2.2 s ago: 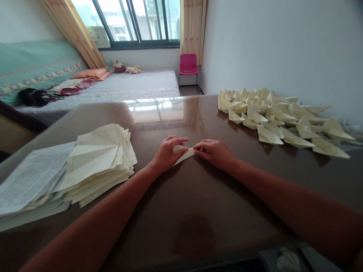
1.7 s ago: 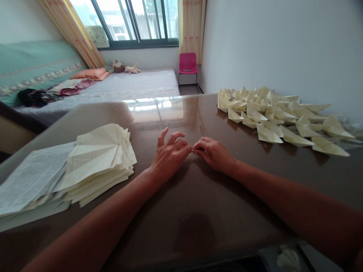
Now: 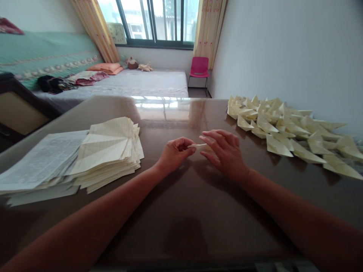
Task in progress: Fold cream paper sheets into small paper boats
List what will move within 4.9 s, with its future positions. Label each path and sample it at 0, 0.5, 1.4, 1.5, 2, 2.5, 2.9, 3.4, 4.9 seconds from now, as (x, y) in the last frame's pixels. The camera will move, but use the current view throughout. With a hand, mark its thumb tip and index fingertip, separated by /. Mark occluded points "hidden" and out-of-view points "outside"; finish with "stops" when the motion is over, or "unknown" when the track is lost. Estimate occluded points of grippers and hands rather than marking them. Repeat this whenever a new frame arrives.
folded cream paper sheet: (198, 147) (199, 153) (196, 159) (196, 159) (200, 155) (203, 160) (203, 161) (199, 140) (198, 142)
left hand: (198, 149)/(194, 147) (201, 158)/(203, 152) (200, 159)/(200, 156) (200, 160)/(199, 157) (198, 160)/(197, 151) (199, 157)/(197, 152) (198, 158)/(196, 159) (191, 146)/(185, 149) (190, 145)/(185, 152)
right hand: (205, 151)/(202, 137) (205, 153)/(200, 154) (202, 159)/(199, 159) (202, 158)/(200, 157) (202, 154)/(200, 153) (201, 157)/(200, 156) (202, 153)/(201, 154) (214, 140)/(210, 139) (210, 144)/(212, 150)

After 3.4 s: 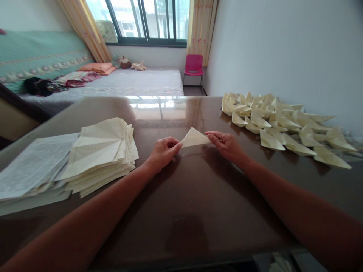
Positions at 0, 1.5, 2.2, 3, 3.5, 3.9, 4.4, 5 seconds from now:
folded cream paper sheet: (193, 138) (193, 140) (191, 144) (193, 143) (196, 153) (196, 159) (193, 158) (188, 159)
left hand: (186, 144)/(181, 148) (185, 143)/(180, 151) (185, 140)/(176, 152) (187, 148)/(186, 138) (192, 155)/(198, 146) (193, 155)/(192, 151) (183, 159)/(188, 153) (178, 159)/(184, 162)
right hand: (208, 137)/(205, 136) (204, 142)/(207, 148) (204, 144)/(213, 153) (204, 144)/(206, 148) (202, 157)/(194, 145) (200, 156)/(190, 142) (202, 155)/(196, 153) (199, 161)/(191, 162)

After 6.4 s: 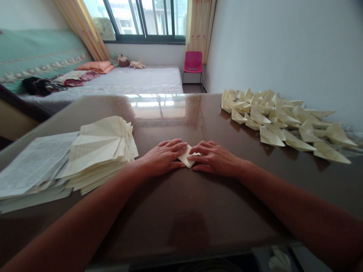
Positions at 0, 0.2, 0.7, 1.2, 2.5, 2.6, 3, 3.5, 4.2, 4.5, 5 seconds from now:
folded cream paper sheet: (187, 156) (187, 155) (192, 157) (191, 157) (193, 157) (193, 157) (192, 157) (192, 157) (193, 157) (193, 160) (197, 151)
left hand: (185, 166)/(189, 149) (186, 165)/(189, 152) (188, 162)/(190, 161) (184, 153)/(185, 152) (184, 160)/(190, 154) (184, 160)/(188, 155) (179, 163)/(181, 160) (178, 163)/(180, 160) (185, 156)/(182, 158) (187, 156)/(185, 159) (188, 156)/(189, 142)
right hand: (196, 169)/(189, 160) (194, 169)/(189, 162) (199, 160)/(194, 161) (196, 150)/(196, 153) (204, 158)/(196, 152) (205, 159)/(198, 153) (208, 161)/(200, 154) (206, 161)/(198, 154) (196, 157)/(196, 151) (198, 157)/(196, 154) (198, 152)/(198, 144)

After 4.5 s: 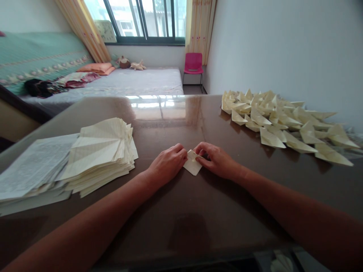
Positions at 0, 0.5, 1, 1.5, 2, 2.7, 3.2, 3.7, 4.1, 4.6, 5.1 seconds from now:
folded cream paper sheet: (193, 162) (197, 153) (192, 147) (192, 157) (192, 154) stops
left hand: (187, 158)/(185, 161) (188, 158)/(189, 144) (188, 152)/(186, 150) (188, 162)/(188, 164) (185, 153)/(188, 151) (186, 154)/(192, 148) (187, 158)/(192, 157) (183, 163)/(185, 160) (179, 167)/(180, 169) (183, 163)/(179, 165) (190, 161)/(185, 151)
right hand: (198, 159)/(196, 156) (198, 154)/(198, 146) (196, 155)/(198, 145) (200, 161)/(197, 161) (198, 152)/(197, 154) (197, 152)/(197, 151) (197, 153)/(198, 151) (202, 162)/(195, 155) (207, 164)/(203, 161) (203, 158)/(201, 157) (200, 158)/(195, 150)

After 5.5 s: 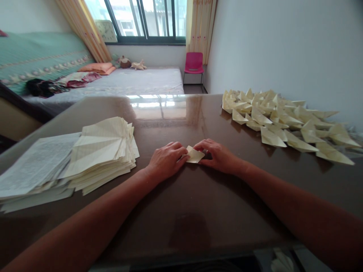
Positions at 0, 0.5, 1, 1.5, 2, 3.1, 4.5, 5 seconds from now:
folded cream paper sheet: (194, 155) (193, 158) (195, 148) (192, 149) (194, 154) (193, 155) (194, 155) (195, 159)
left hand: (189, 156)/(186, 156) (188, 159)/(185, 160) (191, 152)/(189, 143) (189, 150)/(187, 148) (194, 158)/(192, 151) (193, 155)/(198, 151) (196, 159)/(196, 153) (191, 161)/(195, 155)
right hand: (198, 161)/(195, 152) (199, 158)/(197, 158) (202, 149)/(201, 152) (199, 149)/(196, 145) (197, 154)/(199, 156) (196, 151)/(192, 149) (197, 163)/(189, 142) (200, 161)/(188, 144)

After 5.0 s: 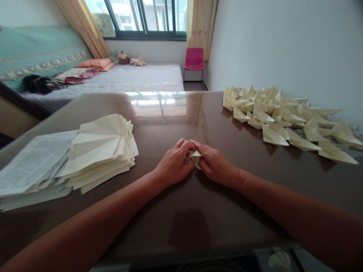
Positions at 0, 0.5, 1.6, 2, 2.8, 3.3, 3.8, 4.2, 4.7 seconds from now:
left hand: (192, 160)/(196, 154) (188, 158)/(191, 151) (187, 163)/(186, 165) (192, 164)/(193, 165) (190, 170)/(198, 167) (187, 172)/(192, 171) (189, 173)/(192, 173) (190, 169)/(194, 170) (193, 165)/(190, 154)
right hand: (200, 160)/(189, 142) (200, 157)/(189, 146) (200, 164)/(196, 164) (198, 161)/(197, 162) (202, 163)/(190, 163) (203, 166)/(194, 169) (200, 163)/(188, 164) (200, 161)/(195, 164) (195, 163)/(190, 149)

